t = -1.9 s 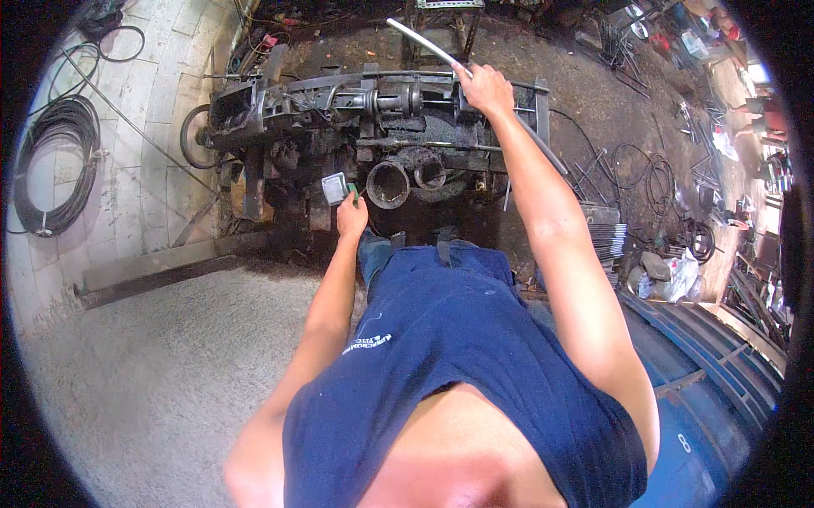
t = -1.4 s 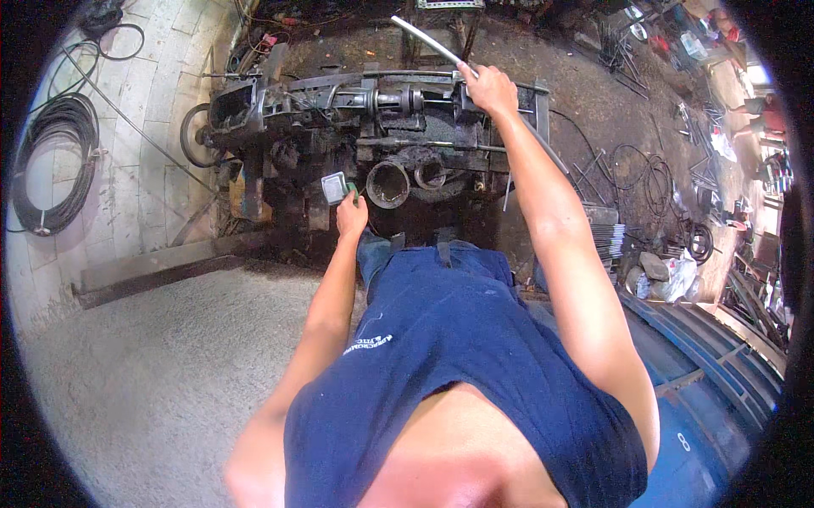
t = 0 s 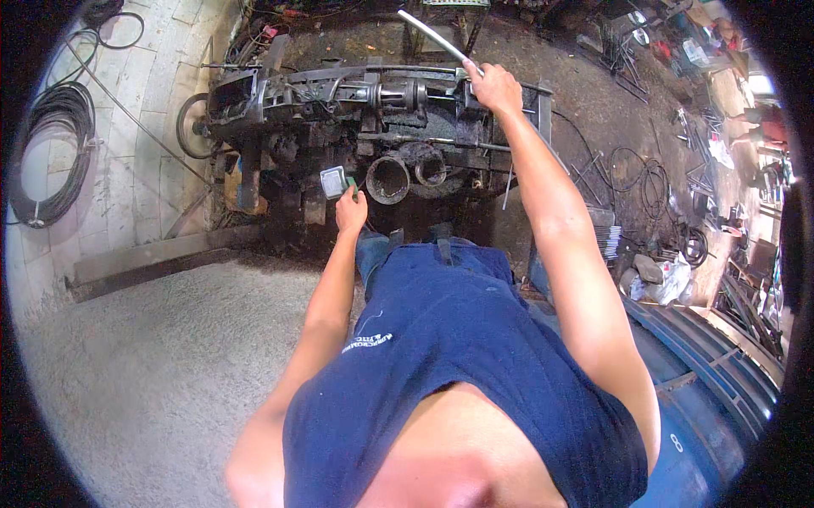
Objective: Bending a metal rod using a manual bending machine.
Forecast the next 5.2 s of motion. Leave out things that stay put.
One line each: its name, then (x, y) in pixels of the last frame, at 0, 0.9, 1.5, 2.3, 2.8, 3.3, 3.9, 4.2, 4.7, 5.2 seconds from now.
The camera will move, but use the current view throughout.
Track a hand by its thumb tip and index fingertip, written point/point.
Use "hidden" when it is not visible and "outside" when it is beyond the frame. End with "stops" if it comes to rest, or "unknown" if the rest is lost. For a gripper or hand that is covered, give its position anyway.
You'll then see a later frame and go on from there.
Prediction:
left hand: (361, 191)/(352, 185) (360, 191)/(351, 183) (360, 191)/(352, 184) (358, 188)/(352, 185) (353, 191)/(352, 198) (357, 191)/(361, 201) (358, 193)/(362, 204) (360, 199)/(364, 206) (372, 210)/(371, 216) (368, 208)/(360, 201)
right hand: (467, 63)/(483, 75) (463, 62)/(479, 73) (463, 63)/(480, 75) (461, 62)/(479, 74) (458, 61)/(476, 72) (458, 62)/(477, 72) (457, 63)/(476, 73) (461, 65)/(479, 74) (461, 67)/(483, 63) (501, 194)/(518, 196)

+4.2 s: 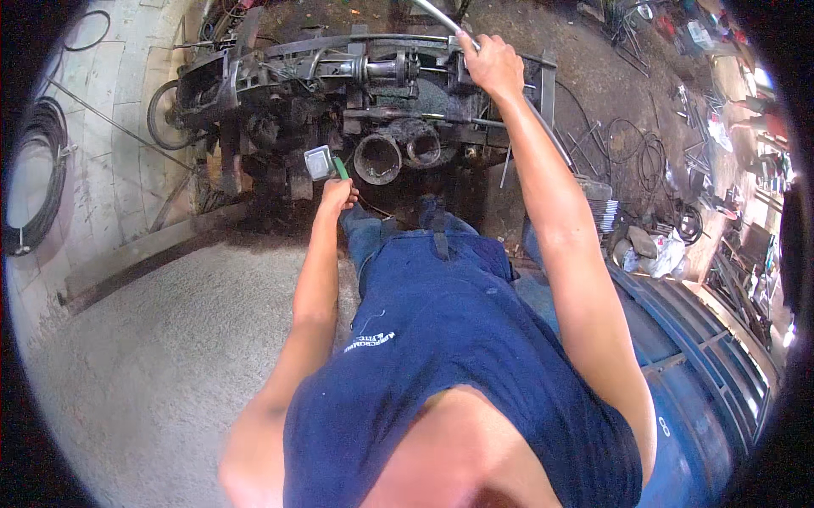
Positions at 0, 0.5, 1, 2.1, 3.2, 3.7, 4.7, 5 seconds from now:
thin metal rod: (505, 165) (505, 165) (507, 152) (347, 92) (221, 104) (225, 80) (246, 81) (239, 94)
left hand: (349, 178)/(353, 185) (362, 187)/(361, 192) (358, 189)/(349, 181) (299, 95)/(291, 81) (178, 95)/(182, 103) (168, 87)/(179, 93) (166, 99)/(171, 101) (168, 94)/(172, 98)
right hand: (460, 37)/(479, 46) (461, 39)/(486, 35) (499, 170)/(517, 173) (371, 142)/(380, 157) (237, 125)/(230, 139) (236, 61)/(265, 52) (257, 81)/(289, 78) (256, 99)/(282, 109)

